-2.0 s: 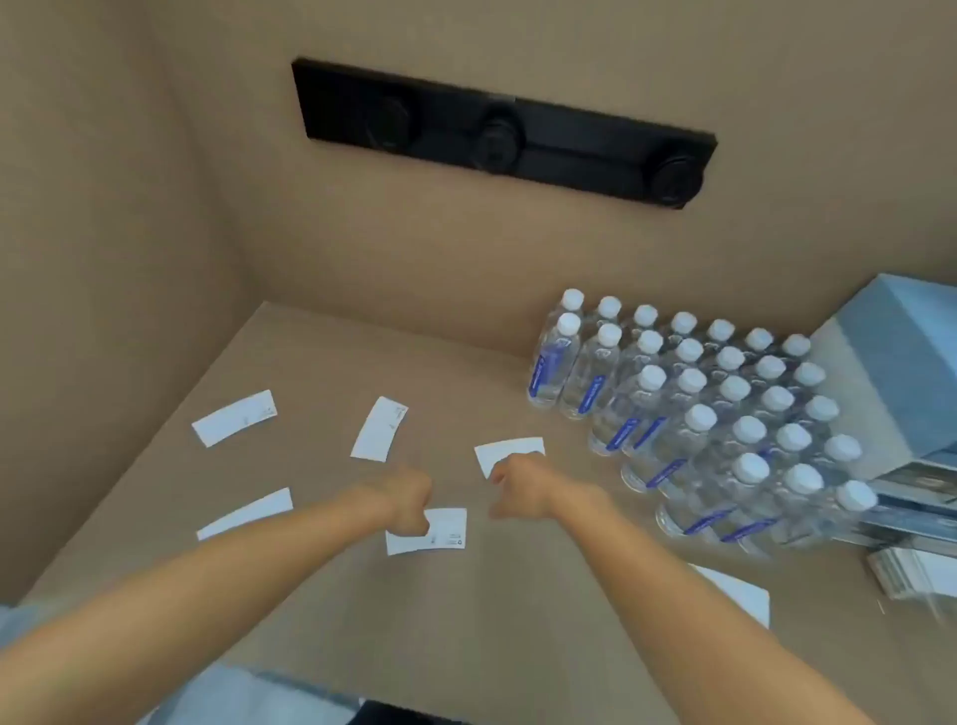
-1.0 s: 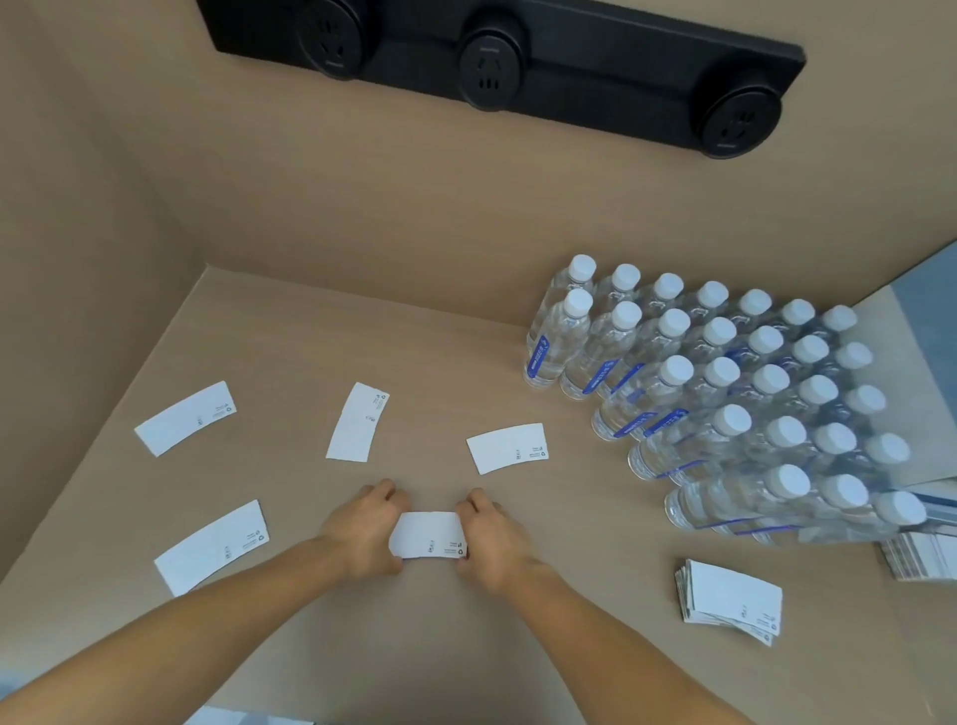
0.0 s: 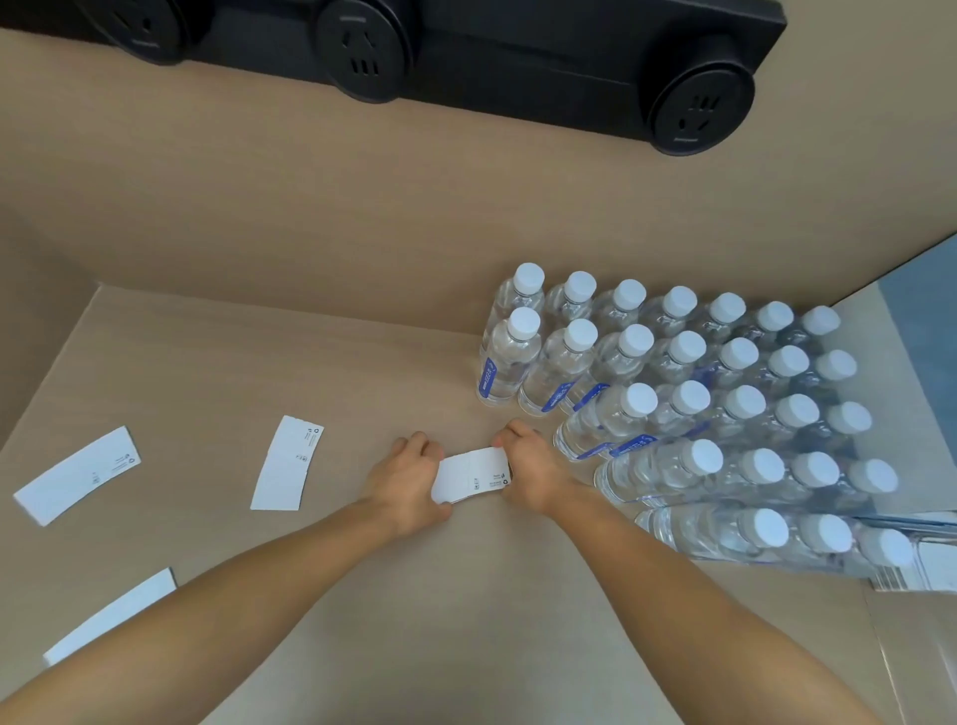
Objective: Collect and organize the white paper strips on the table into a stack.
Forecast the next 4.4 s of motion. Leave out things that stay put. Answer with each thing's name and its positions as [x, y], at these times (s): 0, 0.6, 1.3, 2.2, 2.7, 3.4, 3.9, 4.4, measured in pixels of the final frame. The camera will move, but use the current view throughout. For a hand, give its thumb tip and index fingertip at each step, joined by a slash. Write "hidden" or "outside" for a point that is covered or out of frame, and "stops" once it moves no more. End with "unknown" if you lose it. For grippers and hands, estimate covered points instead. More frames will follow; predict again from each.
white paper strip: [471, 474] [464, 487] [436, 561] [418, 572] [429, 572] stops
white paper strip: [286, 463] [286, 463] [286, 463] [286, 463] [286, 463] [285, 468] [305, 483] [345, 488]
left hand: [449, 499]/[437, 456] [430, 505]/[434, 476] [390, 584]/[401, 551] [345, 562]/[355, 523] [260, 525]/[259, 488] [300, 505]/[253, 472] [290, 517]/[268, 479] [322, 527]/[314, 474]
right hand: [508, 477]/[499, 452] [505, 500]/[496, 466] [480, 585]/[479, 545] [433, 570]/[445, 524] [347, 511]/[352, 473] [313, 457]/[268, 421] [321, 485]/[311, 454] [363, 508]/[363, 462]

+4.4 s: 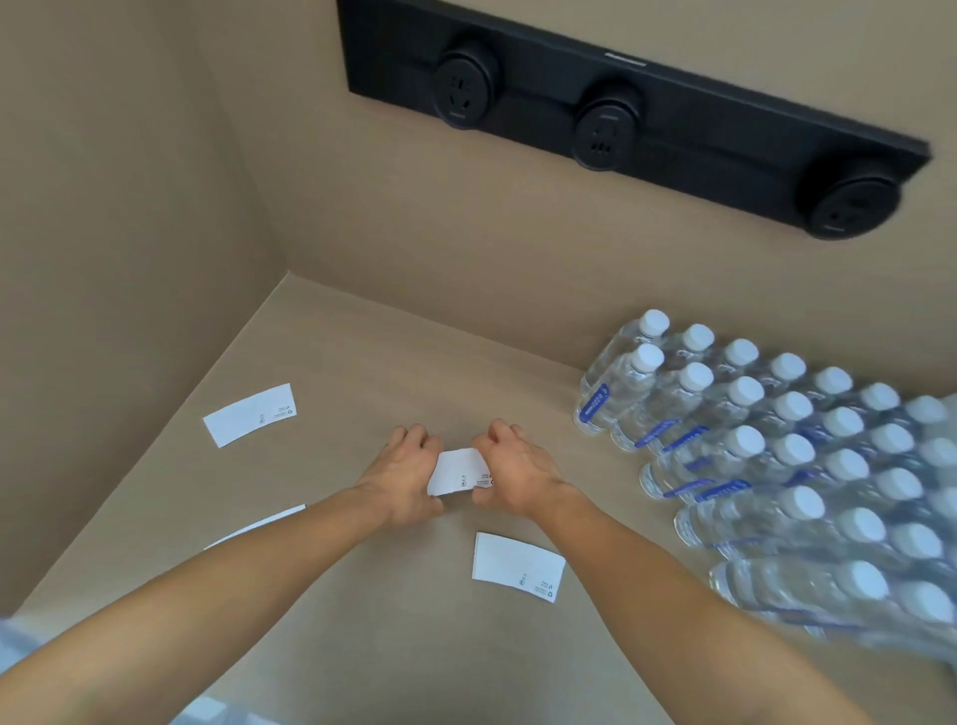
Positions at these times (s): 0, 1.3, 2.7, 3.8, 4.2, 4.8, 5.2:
white paper strip: [459, 471] [518, 560] [534, 554] [534, 554] [534, 554] hidden hidden
white paper strip: [259, 525] [259, 525] [259, 525] [259, 547] [323, 531] [494, 544] [506, 554]
left hand: [443, 495]/[440, 452] [498, 581]/[509, 532] [381, 602]/[376, 565] [223, 575]/[222, 534] [292, 555]/[301, 506] [467, 563]/[474, 517] [483, 574]/[486, 525]
right hand: [477, 489]/[480, 451] [538, 586]/[551, 544] [440, 581]/[446, 554] [293, 546]/[290, 523] [351, 547]/[357, 516] [521, 580]/[531, 542] [536, 582]/[543, 551]

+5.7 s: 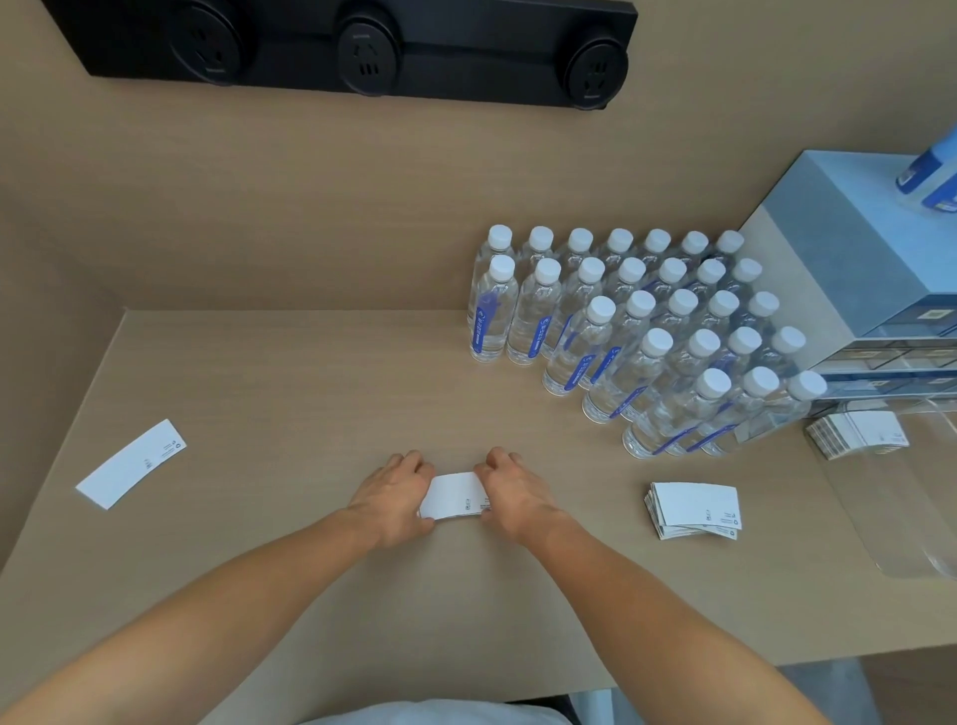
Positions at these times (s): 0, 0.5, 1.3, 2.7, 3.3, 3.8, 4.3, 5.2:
white paper strip: [453, 495] [427, 498] [467, 480] [467, 480] hidden hidden hidden hidden
white paper strip: [130, 462] [130, 462] [130, 462] [269, 476] [440, 479] [450, 491] stops
left hand: [434, 514]/[429, 477] [388, 507]/[379, 470] [118, 521]/[107, 499] [242, 508]/[236, 464] [419, 506]/[409, 463] [432, 510]/[424, 469] [431, 515]/[426, 475] [423, 511]/[411, 492]
right hand: [493, 502]/[484, 478] [436, 500]/[443, 464] [188, 487]/[193, 456] [291, 485]/[299, 446] [459, 497]/[470, 460] [472, 502]/[479, 466] [471, 508]/[475, 471] [484, 500]/[490, 461]

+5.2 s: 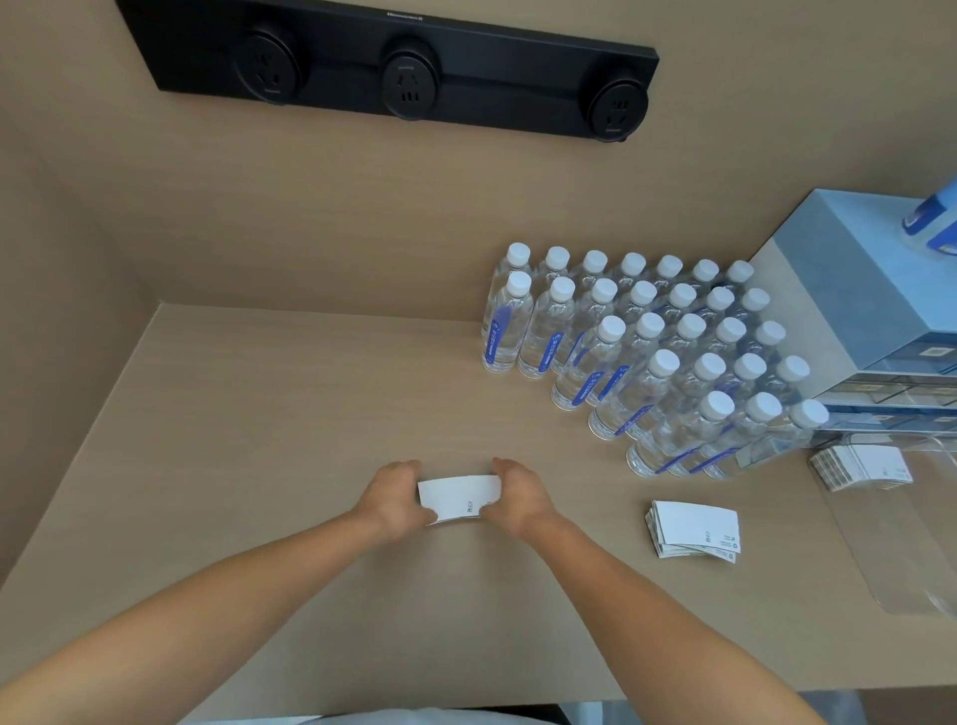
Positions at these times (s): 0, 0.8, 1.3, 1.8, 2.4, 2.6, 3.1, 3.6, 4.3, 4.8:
white paper strip: [458, 496] [457, 527] [414, 510] [417, 506] [595, 521] [658, 532] [720, 517] hidden hidden hidden
left hand: [429, 511]/[418, 493] [428, 545]/[425, 515] [407, 502]/[405, 501] [400, 480]/[402, 482] [590, 566]/[572, 509] [629, 564]/[613, 516] [691, 538]/[674, 494] [684, 544]/[672, 500] [665, 466]/[636, 501] [710, 503]/[647, 497]
right hand: [488, 505]/[496, 469] [490, 545]/[487, 514] [438, 532]/[439, 505] [415, 540]/[444, 516] [616, 557]/[611, 520] [684, 564]/[679, 531] [742, 550]/[732, 507] [734, 551]/[725, 510] [747, 494]/[741, 504] [736, 515]/[721, 501]

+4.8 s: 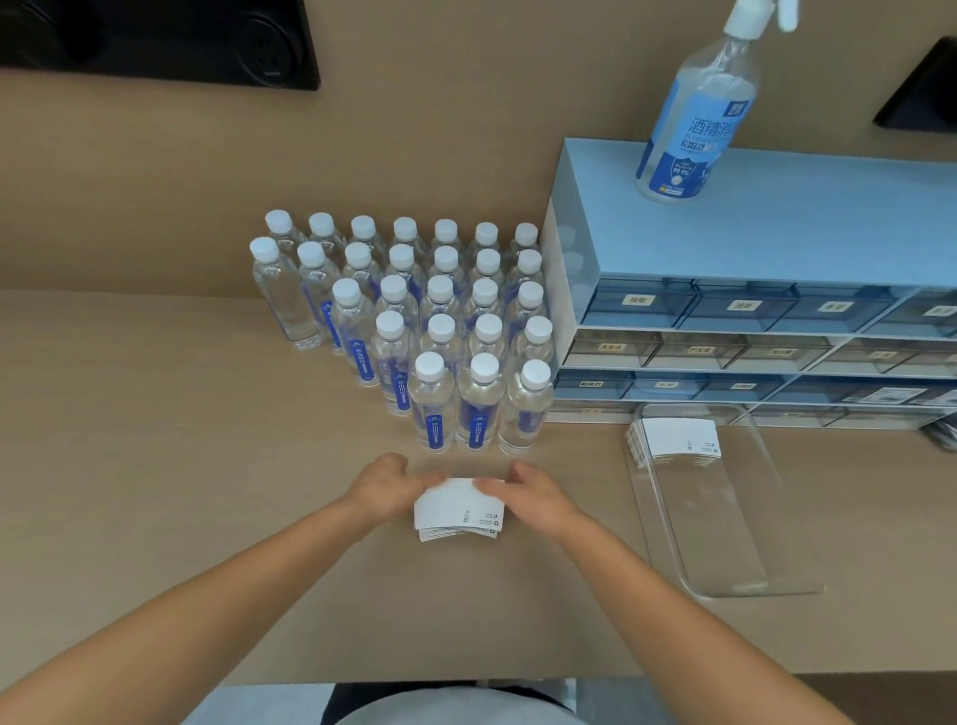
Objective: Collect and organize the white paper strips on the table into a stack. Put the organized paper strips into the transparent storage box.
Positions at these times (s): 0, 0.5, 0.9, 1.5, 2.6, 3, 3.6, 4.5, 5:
stack of white paper strips: [459, 508] [461, 510] [461, 512] [458, 514] [459, 529] [564, 522] [737, 502] [698, 506] [706, 506]
left hand: [449, 474]/[411, 472] [435, 539]/[436, 494] [441, 527]/[440, 494] [463, 515]/[407, 496] [436, 533]/[429, 529] [543, 514]/[540, 511] [731, 498]/[719, 495] [688, 490]/[687, 492] [712, 478]/[726, 488]
right hand: [467, 486]/[490, 476] [491, 514]/[478, 491] [493, 529]/[479, 494] [476, 524]/[503, 475] [489, 532]/[493, 525] [604, 531]/[606, 525] [785, 508]/[782, 506] [742, 490]/[729, 485] [743, 486]/[731, 488]

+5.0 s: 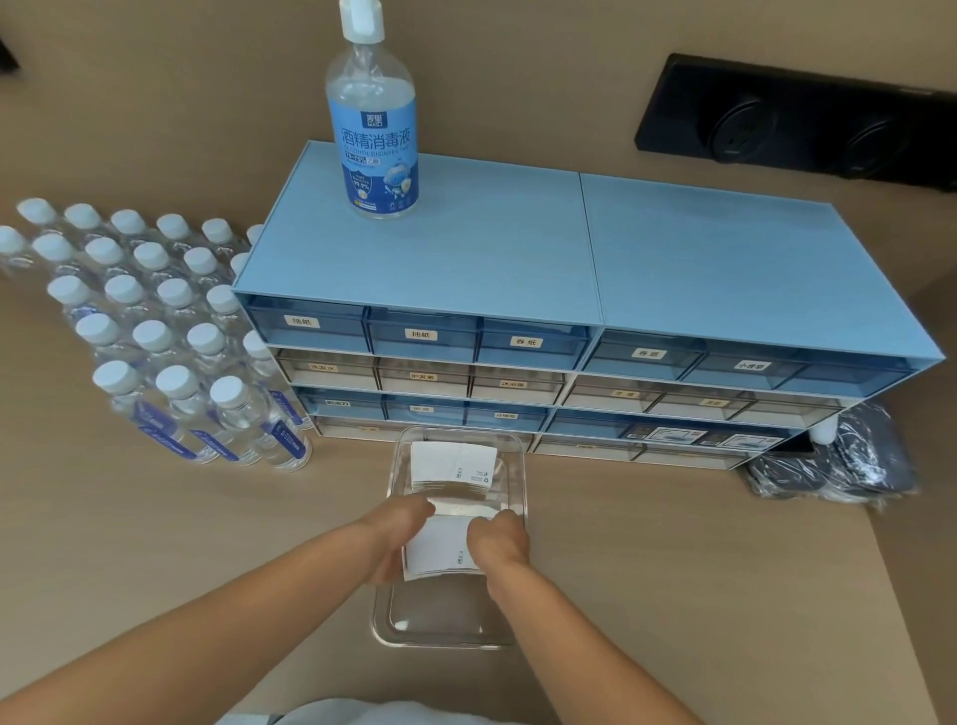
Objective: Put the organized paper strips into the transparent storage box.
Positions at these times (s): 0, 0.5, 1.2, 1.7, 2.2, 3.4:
left hand: [433, 514]/[441, 526] [422, 564]/[433, 519] [411, 558]/[430, 519] [410, 551]/[432, 514] [417, 538]/[439, 501] [428, 568]/[438, 502]
right hand: [487, 523]/[490, 523] [483, 567]/[463, 514] [483, 558]/[465, 525] [486, 551]/[467, 520] [490, 554]/[474, 509] [471, 570]/[473, 510]

